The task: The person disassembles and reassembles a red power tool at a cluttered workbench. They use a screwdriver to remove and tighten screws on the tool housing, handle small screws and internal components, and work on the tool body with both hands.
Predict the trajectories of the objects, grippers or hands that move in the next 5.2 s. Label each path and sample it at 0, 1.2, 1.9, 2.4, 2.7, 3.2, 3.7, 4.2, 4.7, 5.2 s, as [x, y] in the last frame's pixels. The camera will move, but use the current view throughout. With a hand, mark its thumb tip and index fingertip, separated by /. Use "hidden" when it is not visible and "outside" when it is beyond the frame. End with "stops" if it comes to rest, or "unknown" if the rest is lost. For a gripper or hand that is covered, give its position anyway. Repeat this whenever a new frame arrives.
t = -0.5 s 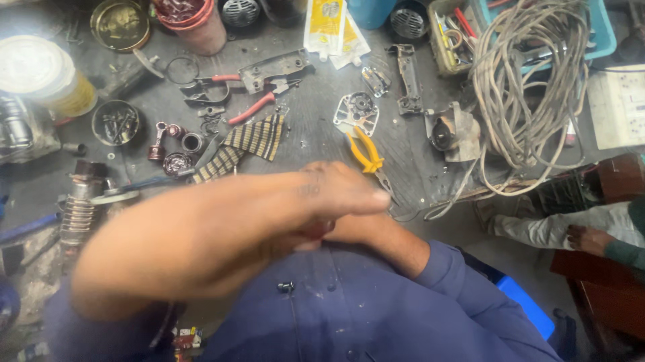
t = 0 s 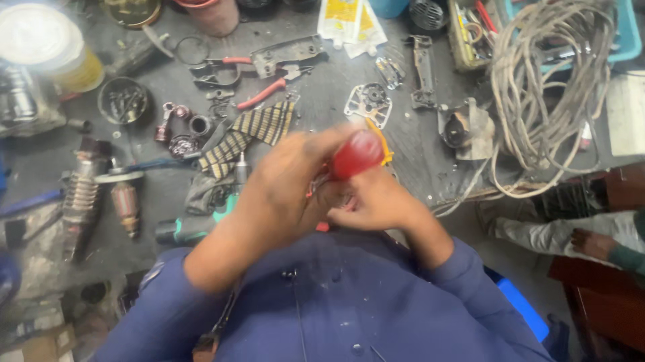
red-handled screwdriver: [357, 156] hidden hidden [309, 176] [289, 179] [253, 185] [264, 187] [269, 188] [309, 205] [283, 153]
red power tool housing: [338, 201] hidden hidden [321, 209] [312, 218] [324, 221] [336, 224] [336, 224] [336, 224] [323, 205]
left hand: [346, 183]/[344, 140] [348, 227]/[324, 157] [347, 224]/[338, 180] [344, 224]/[321, 155] [335, 226]/[325, 161] [324, 217]/[330, 180] [316, 214]/[319, 185] [312, 212]/[320, 179] [294, 199]/[300, 187] [318, 189]/[305, 168]
right hand: [331, 200]/[321, 162] [295, 224]/[319, 250] [319, 233]/[317, 253] [332, 154]/[314, 156] [315, 179]/[322, 203] [256, 220]/[241, 195] [208, 204]/[204, 223] [282, 202]/[243, 196] [319, 258]/[280, 203] [326, 177]/[327, 158]

